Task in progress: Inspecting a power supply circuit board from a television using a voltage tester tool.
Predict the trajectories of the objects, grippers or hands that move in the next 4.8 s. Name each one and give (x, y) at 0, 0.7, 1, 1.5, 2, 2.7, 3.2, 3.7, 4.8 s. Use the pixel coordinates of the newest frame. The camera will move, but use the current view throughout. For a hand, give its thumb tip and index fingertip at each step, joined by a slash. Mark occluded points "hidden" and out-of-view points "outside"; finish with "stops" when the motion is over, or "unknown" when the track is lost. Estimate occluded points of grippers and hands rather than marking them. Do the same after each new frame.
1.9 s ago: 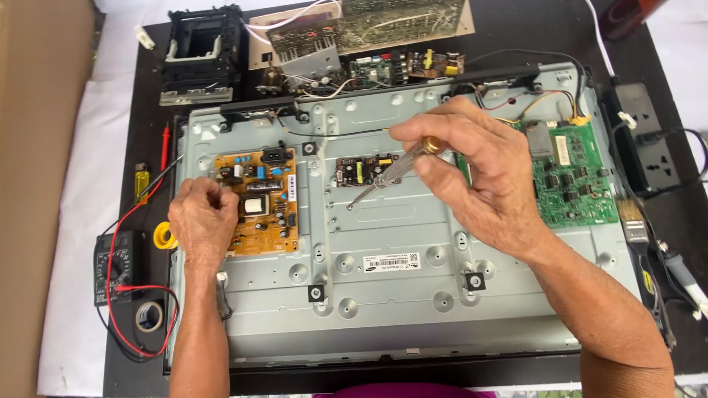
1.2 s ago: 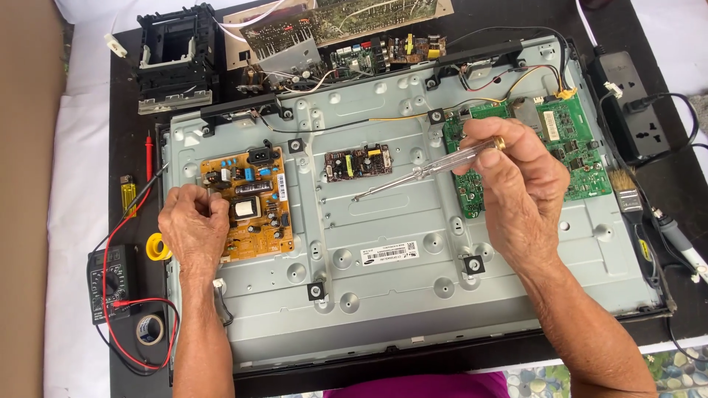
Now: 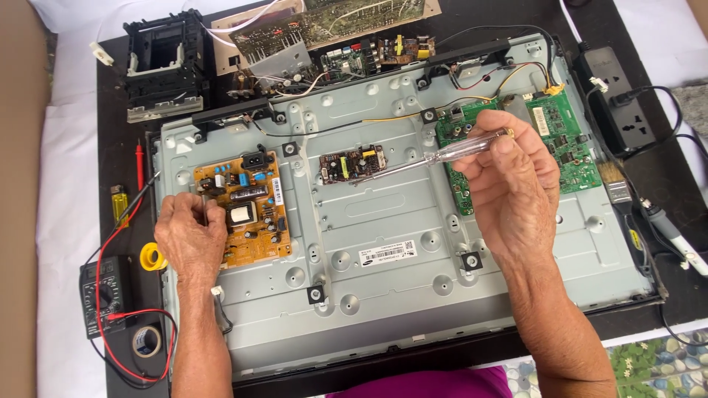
orange power supply circuit board: (242, 210) (243, 208) (244, 210) (234, 208) (190, 196) (87, 223) (84, 325) (195, 301) (248, 259)
clear-handled voltage tester screwdriver: (435, 157) (478, 142) (480, 151) (452, 165) (448, 167) (442, 175) (432, 184) (441, 183) (439, 178)
left hand: (207, 207)/(202, 218) (207, 206)/(202, 213) (206, 207)/(203, 214) (193, 207)/(195, 215) (149, 212)/(154, 220) (91, 231)/(108, 249) (114, 294)/(133, 293) (187, 292)/(213, 269) (226, 293)/(179, 262)
right hand: (503, 141)/(483, 117) (557, 134)/(536, 103) (568, 145)/(548, 114) (524, 159)/(510, 131) (516, 160)/(501, 134) (503, 168)/(490, 145) (484, 174)/(475, 154) (495, 174)/(483, 156) (493, 171)/(482, 152)

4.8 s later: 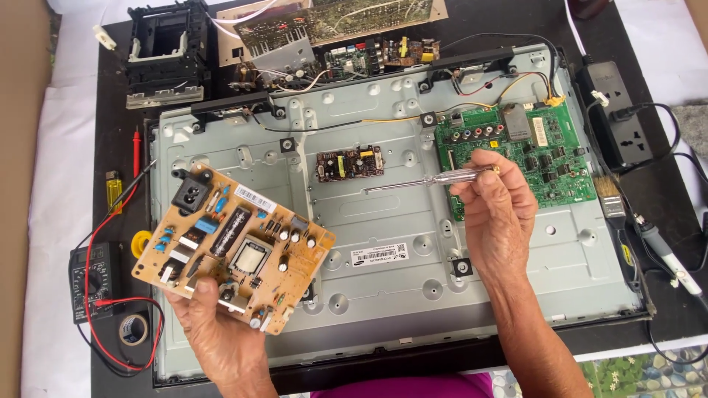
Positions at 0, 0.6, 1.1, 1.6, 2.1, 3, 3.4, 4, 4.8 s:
orange power supply circuit board: (234, 249) (249, 258) (267, 255) (271, 261) (271, 264) (212, 275) stops
clear-handled voltage tester screwdriver: (433, 180) (446, 188) (464, 204) (473, 201) (473, 194) (413, 206) (405, 201) (394, 200) (370, 207)
left hand: (211, 282)/(166, 249) (220, 292)/(199, 261) (242, 287)/(218, 254) (252, 292)/(219, 261) (249, 296)/(217, 264) (185, 313)/(161, 280) (183, 316)/(165, 281) (187, 316)/(169, 281) (187, 311)/(169, 278)
right hand: (487, 176)/(477, 157) (507, 190)/(498, 167) (532, 220)/(534, 192) (543, 223)/(550, 193) (547, 215)/(551, 185) (464, 212)/(458, 189) (454, 199)/(445, 182) (441, 190)/(430, 182) (407, 212)/(397, 200)

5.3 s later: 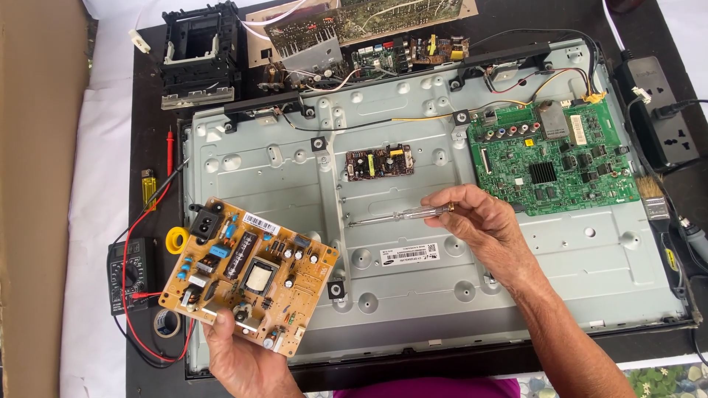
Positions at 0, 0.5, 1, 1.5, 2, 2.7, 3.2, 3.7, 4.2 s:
clear-handled voltage tester screwdriver: (402, 216) (399, 219) (399, 218) (401, 215) (395, 217) (400, 218) (411, 209) (426, 207) (431, 212)
right hand: (440, 217)/(430, 207) (436, 219)/(424, 211) (436, 220)/(425, 212) (443, 215)/(432, 205) (431, 223)/(422, 210) (440, 219)/(429, 207) (459, 206)/(447, 200) (481, 204)/(465, 192) (478, 209)/(467, 199)

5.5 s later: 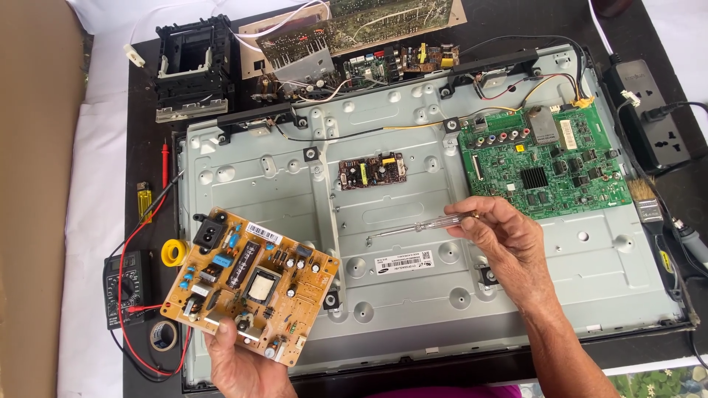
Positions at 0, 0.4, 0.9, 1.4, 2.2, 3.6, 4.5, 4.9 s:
orange power supply circuit board: (250, 285) (250, 285) (253, 280) (260, 248) (249, 219) (272, 210) (262, 213) (274, 214)
clear-handled voltage tester screwdriver: (423, 227) (418, 231) (419, 232) (421, 233) (414, 205) (430, 210) (425, 212) (435, 209)
left hand: (226, 320)/(205, 286) (228, 319)/(207, 286) (231, 313)/(211, 283) (247, 286)/(216, 263) (244, 254)/(207, 230) (259, 242)/(234, 214) (251, 245)/(221, 216) (260, 245)/(236, 217)
right hand: (467, 221)/(456, 213) (460, 228)/(449, 216) (458, 227)/(446, 218) (462, 226)/(449, 218) (455, 198)/(442, 190) (471, 201)/(460, 192) (469, 203)/(457, 192) (486, 201)/(476, 192)

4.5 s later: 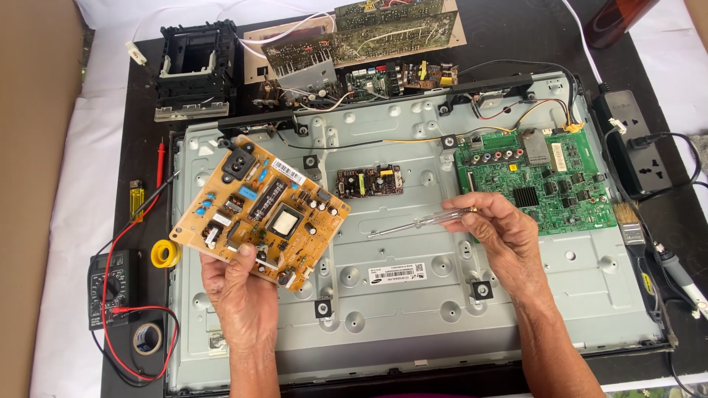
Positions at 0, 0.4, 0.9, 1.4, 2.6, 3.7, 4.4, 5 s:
orange power supply circuit board: (261, 216) (274, 217) (300, 235) (323, 246) (325, 254) (335, 265) (329, 263) (328, 269)
clear-handled voltage tester screwdriver: (423, 222) (432, 220) (455, 234) (477, 256) (477, 283) (460, 300) (430, 307) (416, 331)
left hand: (249, 247)/(220, 217) (258, 248)/(235, 218) (274, 268)/(252, 229) (294, 277)/(277, 236) (294, 287)/(279, 244) (300, 293)/(286, 246) (302, 293)/(288, 251) (300, 299)/(270, 254)
right hand: (465, 216)/(453, 205) (483, 215)/(473, 205) (512, 226)/(499, 216) (490, 263)/(518, 249) (501, 297)/(513, 278) (482, 319)/(479, 291) (434, 329)/(440, 304) (420, 360)/(432, 339)

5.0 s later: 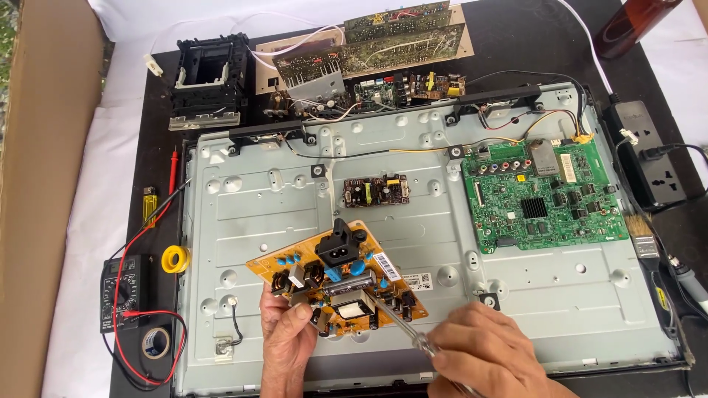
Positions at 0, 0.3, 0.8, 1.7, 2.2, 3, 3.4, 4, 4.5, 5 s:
orange power supply circuit board: (335, 277) (331, 279) (330, 280) (337, 241) (363, 197) (360, 178) (358, 179) stops
clear-handled voltage tester screwdriver: (423, 343) (431, 335) (431, 333) (457, 287) (455, 219) (443, 192) (436, 200) (410, 210) (437, 199) (437, 198)
left hand: (307, 307)/(279, 261) (310, 309)/(282, 258) (310, 311)/(283, 259) (327, 272)/(309, 255) (355, 213)/(339, 182) (357, 202)/(336, 165) (354, 200)/(335, 166) (354, 199)/(335, 167) (352, 197)/(333, 165) (350, 194)/(330, 159)
right hand: (427, 373)/(439, 351) (438, 353)/(442, 345) (441, 344)/(445, 341) (470, 313)/(469, 296) (465, 230)/(464, 222) (456, 199)/(457, 190) (440, 204)/(438, 199) (409, 235)/(410, 214) (474, 214)/(437, 209) (434, 219)/(431, 206)

